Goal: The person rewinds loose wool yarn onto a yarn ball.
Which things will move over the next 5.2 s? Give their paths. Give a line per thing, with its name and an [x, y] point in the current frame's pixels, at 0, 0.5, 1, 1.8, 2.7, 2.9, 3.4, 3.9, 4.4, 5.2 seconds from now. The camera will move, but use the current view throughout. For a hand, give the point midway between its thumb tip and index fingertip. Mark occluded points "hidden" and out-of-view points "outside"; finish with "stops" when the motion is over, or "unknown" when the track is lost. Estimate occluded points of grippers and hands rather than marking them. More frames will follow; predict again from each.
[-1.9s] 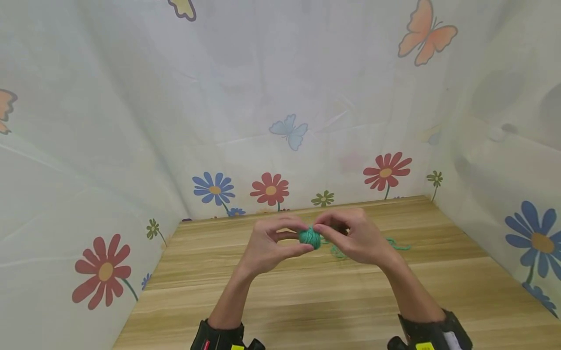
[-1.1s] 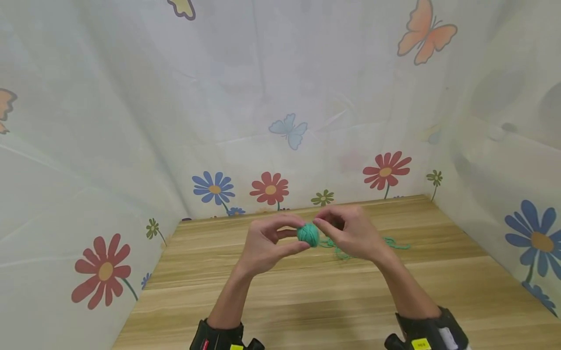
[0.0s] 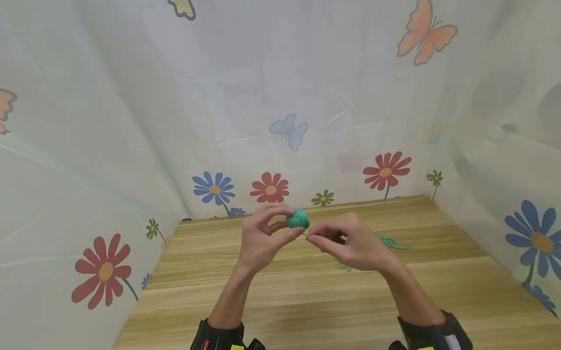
green yarn ball: [298, 220] [302, 225] [306, 232] [308, 232] [300, 220] [301, 222] [305, 230] [307, 233] [305, 230] [295, 217]
loose tangle of green yarn: [382, 243] [345, 258] [345, 256] [345, 258] [349, 266] [347, 262] [345, 259] [344, 254] [344, 256] [377, 247]
left hand: [301, 221] [306, 228] [309, 233] [308, 233] [302, 221] [304, 223] [308, 230] [307, 233] [306, 231] [297, 219]
right hand: [313, 240] [316, 231] [319, 226] [315, 226] [313, 241] [314, 234] [316, 229] [321, 218] [316, 218] [307, 241]

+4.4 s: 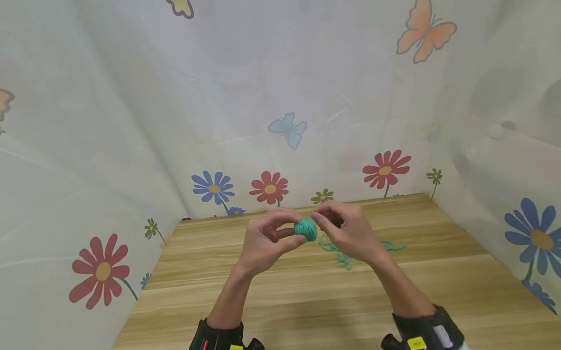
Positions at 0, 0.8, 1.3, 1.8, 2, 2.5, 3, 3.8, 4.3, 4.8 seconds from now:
green yarn ball: [305, 228] [295, 215] [300, 220] [306, 231] [309, 231] [308, 230] [298, 216] [302, 223] [310, 235] [307, 230]
loose tangle of green yarn: [345, 255] [377, 245] [344, 259] [343, 256] [344, 255] [345, 255] [373, 250] [345, 259] stops
left hand: [306, 229] [297, 218] [303, 223] [308, 231] [309, 232] [308, 232] [300, 219] [305, 225] [311, 236] [306, 232]
right hand: [316, 217] [307, 239] [314, 229] [315, 225] [319, 220] [317, 215] [308, 237] [315, 230] [320, 221] [317, 218]

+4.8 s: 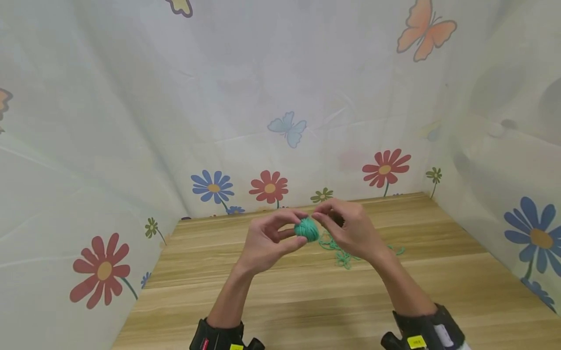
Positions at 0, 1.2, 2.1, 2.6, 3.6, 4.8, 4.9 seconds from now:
green yarn ball: [307, 229] [301, 220] [312, 236] [303, 222] [302, 222] [305, 222] [302, 218]
left hand: [306, 231] [303, 223] [311, 237] [303, 224] [304, 226] [302, 225] [300, 221]
right hand: [317, 218] [315, 232] [319, 217] [310, 226] [313, 229] [311, 224] [309, 231]

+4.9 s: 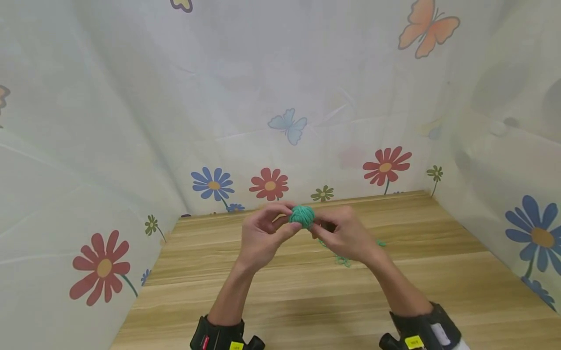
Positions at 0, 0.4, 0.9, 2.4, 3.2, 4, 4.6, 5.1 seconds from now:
green yarn ball: [302, 216] [298, 210] [305, 221] [300, 212] [310, 229] [309, 227] [303, 216] [307, 228]
loose tangle of green yarn: [343, 259] [347, 265] [342, 254] [346, 265] [349, 257] [350, 258] [353, 271] [348, 271]
left hand: [300, 219] [297, 216] [305, 225] [299, 217] [309, 230] [306, 229] [303, 219] [309, 229]
right hand: [310, 229] [309, 236] [316, 225] [309, 241] [320, 218] [314, 220] [312, 241] [316, 228]

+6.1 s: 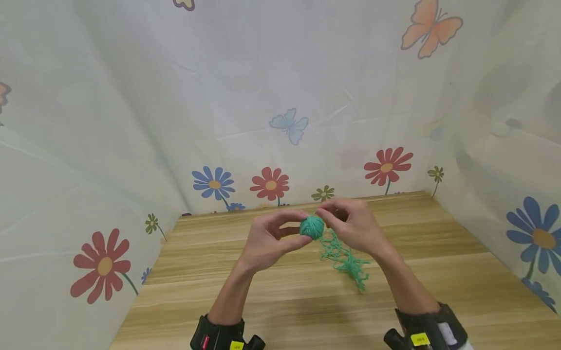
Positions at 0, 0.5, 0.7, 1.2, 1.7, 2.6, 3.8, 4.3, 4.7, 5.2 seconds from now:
green yarn ball: [312, 227] [304, 216] [301, 216] [311, 229] [315, 234] [304, 216] [315, 236] [309, 225] [301, 214] [308, 224]
loose tangle of green yarn: [348, 262] [348, 268] [344, 268] [344, 270] [343, 269] [345, 274] [343, 259] [344, 259] [342, 266] [344, 259]
left hand: [311, 228] [304, 217] [303, 218] [312, 230] [314, 235] [304, 218] [312, 237] [307, 228] [302, 217] [310, 227]
right hand: [320, 214] [313, 238] [315, 236] [321, 227] [321, 219] [314, 239] [323, 216] [316, 219] [311, 241] [322, 227]

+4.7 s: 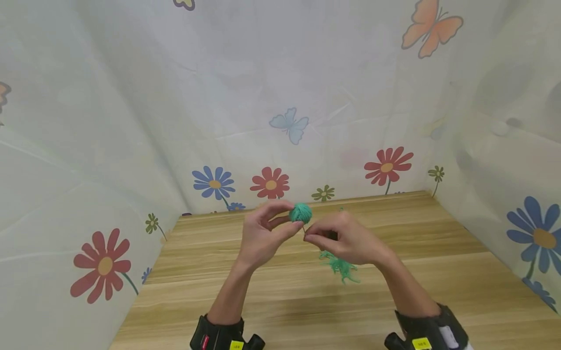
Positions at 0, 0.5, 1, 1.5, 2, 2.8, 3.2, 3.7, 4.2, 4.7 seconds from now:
green yarn ball: [301, 214] [308, 224] [313, 230] [314, 232] [309, 223] [306, 221] [313, 230] [315, 231] [311, 226] [304, 218]
loose tangle of green yarn: [342, 265] [344, 259] [341, 256] [341, 256] [346, 271] [345, 274] stops
left hand: [301, 217] [310, 227] [312, 232] [312, 234] [306, 226] [308, 225] [314, 232] [314, 232] [313, 228] [308, 219]
right hand: [310, 241] [322, 227] [320, 221] [322, 212] [316, 228] [321, 232] [321, 224] [320, 218] [316, 223] [314, 238]

